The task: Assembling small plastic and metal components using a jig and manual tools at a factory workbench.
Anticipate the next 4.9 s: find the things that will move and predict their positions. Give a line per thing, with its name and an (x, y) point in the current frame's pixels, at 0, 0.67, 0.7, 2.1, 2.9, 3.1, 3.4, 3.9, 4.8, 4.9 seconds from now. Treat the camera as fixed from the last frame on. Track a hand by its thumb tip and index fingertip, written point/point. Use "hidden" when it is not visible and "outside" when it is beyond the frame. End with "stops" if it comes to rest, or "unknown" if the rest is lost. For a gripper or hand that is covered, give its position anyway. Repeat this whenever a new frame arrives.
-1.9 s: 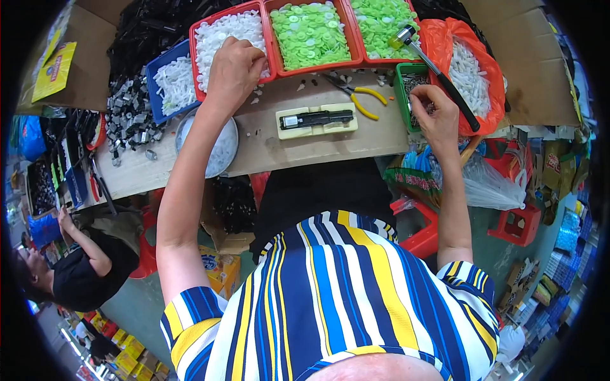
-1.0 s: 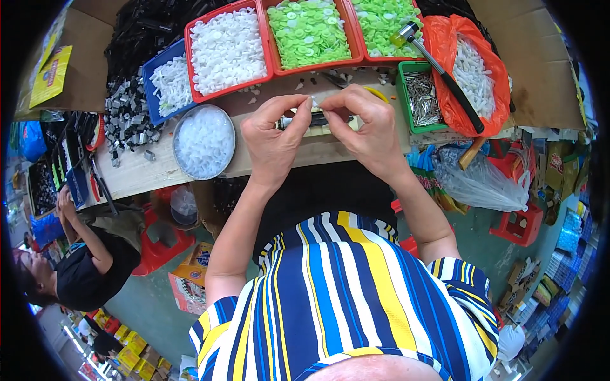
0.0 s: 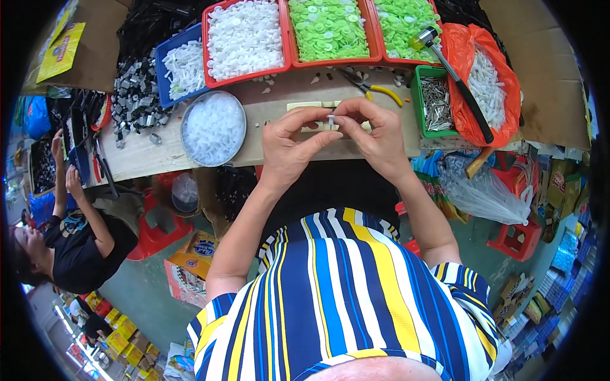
small white plastic gear: (331, 120) (314, 114) (314, 114) hidden (315, 116) stops
green plastic gear: hidden hidden hidden hidden hidden hidden (342, 65) (347, 81) (339, 112) (334, 115)
short metal pin: hidden hidden hidden hidden hidden hidden hidden (349, 85) (340, 110) hidden
left hand: (333, 130)/(329, 114) (316, 136)/(315, 121) (315, 136)/(315, 121) (321, 125)/(316, 118) (317, 43)/(316, 39) (319, 39)/(320, 33) (336, 62)/(337, 58) (341, 84)/(343, 76) (339, 123)/(335, 103) (333, 126)/(329, 105)
right hand: (338, 121)/(338, 114) (326, 114)/(326, 109) (326, 114)/(326, 108) (422, 97)/(423, 89) (427, 98)/(430, 95) (429, 97)/(431, 95) (426, 93)/(426, 87) (353, 92)/(357, 83) (347, 116)/(348, 107) (341, 120)/(343, 112)

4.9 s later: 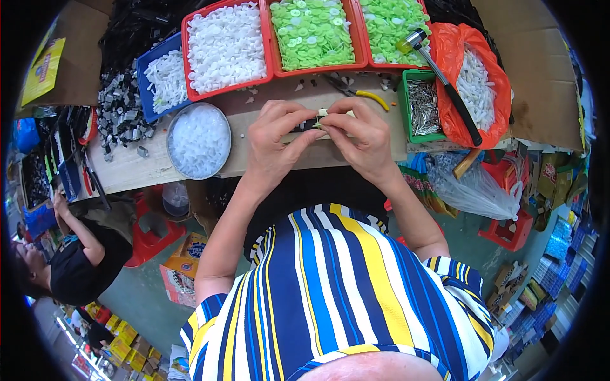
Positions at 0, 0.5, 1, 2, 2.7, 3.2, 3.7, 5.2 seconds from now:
green plastic gear: (318, 124) (305, 124) (306, 124) (306, 125) hidden hidden hidden hidden
green plastic gear: hidden hidden hidden hidden (373, 59) (351, 72) (343, 76) (330, 113)
short metal pin: hidden hidden hidden hidden (389, 72) (357, 79) (350, 85) (333, 113)
left hand: (318, 135)/(313, 114) (304, 148)/(305, 133) (300, 149)/(301, 134) (376, 36)/(375, 28) (373, 60)/(372, 54) (346, 77)/(345, 69) (338, 88)/(337, 78) (339, 124)/(334, 105)
right hand: (326, 129)/(327, 121) (318, 132)/(318, 125) (320, 131)/(317, 126) (418, 104)/(420, 102) (396, 81)/(398, 78) (362, 89)/(365, 85) (358, 95)/(359, 92) (342, 117)/(344, 109)

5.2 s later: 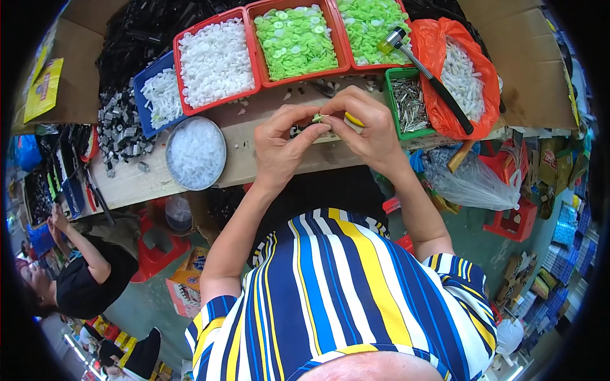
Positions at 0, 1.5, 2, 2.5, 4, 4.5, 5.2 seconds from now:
green plastic gear: (317, 118) (303, 128) (296, 129) (304, 128) stops
white plastic cylinder with nozzle: hidden hidden hidden hidden (362, 95) (328, 108) (315, 117)
white plastic piston rod: hidden hidden hidden hidden hidden (167, 88) (175, 142)
left hand: (326, 128)/(320, 110) (303, 153)/(305, 137) (299, 151)/(302, 137) (303, 150)/(305, 137) (148, 98)/(145, 97) (178, 92)/(166, 83) (184, 139)/(178, 133)
right hand: (328, 121)/(329, 113) (313, 130)/(311, 123) (315, 140)/(307, 129) (463, 99)/(461, 88) (371, 100)/(372, 90) (338, 112)/(340, 102) (323, 121)/(324, 111)

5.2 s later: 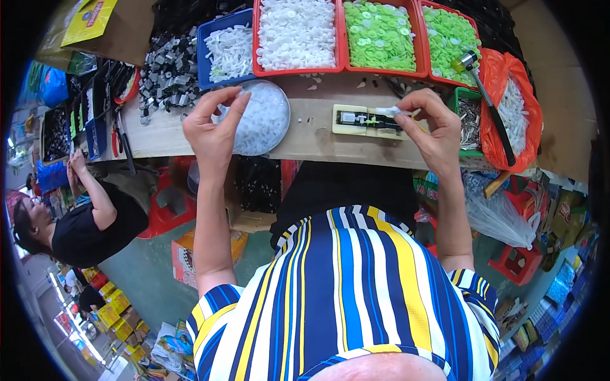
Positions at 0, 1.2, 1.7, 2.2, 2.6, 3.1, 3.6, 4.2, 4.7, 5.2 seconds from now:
white plastic cylinder with nozzle: (389, 111) (369, 112) (371, 121) (375, 127) (382, 132) (380, 130) (385, 121) (389, 123) (357, 116) (344, 134)
white plastic piston rod: (234, 99) (351, 107) (362, 121) (366, 127) hidden hidden hidden hidden hidden hidden
left hand: (246, 99)/(240, 91) (347, 110)/(342, 97) (366, 131)/(367, 115) (370, 134)/(371, 122) (374, 135)/(376, 123) (373, 136)/(374, 125) (376, 128)/(375, 119) (393, 124)/(383, 133) (354, 102)/(359, 121) (340, 138)/(353, 138)
right hand: (396, 118)/(399, 109) (378, 122)/(383, 111) (385, 127)/(387, 114) (387, 132)/(391, 127) (392, 137)/(394, 130) (392, 139)/(392, 125) (395, 130)/(395, 120) (398, 131)/(393, 117) (427, 117)/(426, 107) (422, 123)/(420, 115)

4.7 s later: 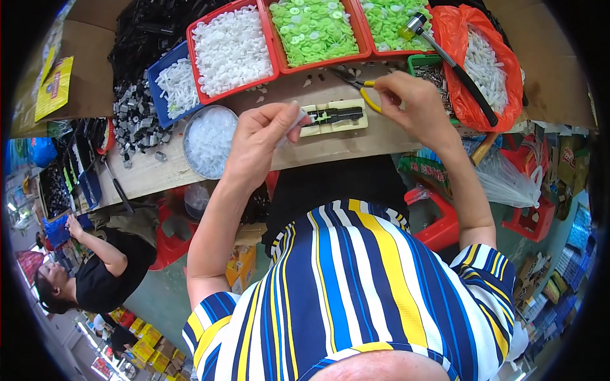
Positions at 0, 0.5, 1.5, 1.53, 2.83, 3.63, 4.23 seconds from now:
white plastic cylinder with nozzle: (302, 118) (287, 141) (275, 162) (280, 158) (322, 131) (349, 126) (350, 113)
white plastic piston rod: hidden hidden hidden hidden hidden (335, 127) (332, 113)
left hand: (294, 105)/(307, 121) (282, 147)/(299, 142) (268, 177)/(285, 171) (275, 170)/(290, 163) (324, 140)/(324, 126) (326, 134)/(325, 120) (319, 128)/(317, 110)
right hand: (384, 96)/(381, 87) (385, 103)/(381, 96) (343, 98)/(340, 87) (344, 101)/(340, 91) (336, 133)/(333, 125) (354, 139)/(352, 120) (356, 124)/(359, 107)

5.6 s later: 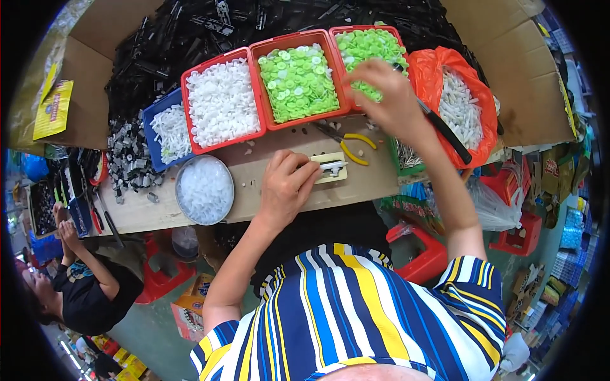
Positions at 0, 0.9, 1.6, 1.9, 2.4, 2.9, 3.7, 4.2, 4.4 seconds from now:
black plastic housing cover: hidden (336, 48) (320, 165) (307, 166) (306, 167) (316, 168) (317, 165) stops
black-handled mallet with yellow tip: (429, 113) (429, 113) (429, 113) (429, 113) (429, 113) (429, 113) (401, 158) (379, 184) (380, 177)
left hand: (318, 173)/(316, 165) (299, 143)/(300, 128) (293, 158)/(294, 150) (255, 158)/(252, 147) (273, 167)/(267, 156) (312, 182)/(313, 168) (305, 176)/(309, 166) stops
right hand: (351, 91)/(350, 79) (335, 67)/(331, 49) (332, 172)/(331, 150) (322, 175)/(322, 157) (320, 174)/(318, 159) (335, 165)/(332, 144) (394, 160)/(399, 148) (386, 178)/(377, 161) (383, 179)/(369, 161)

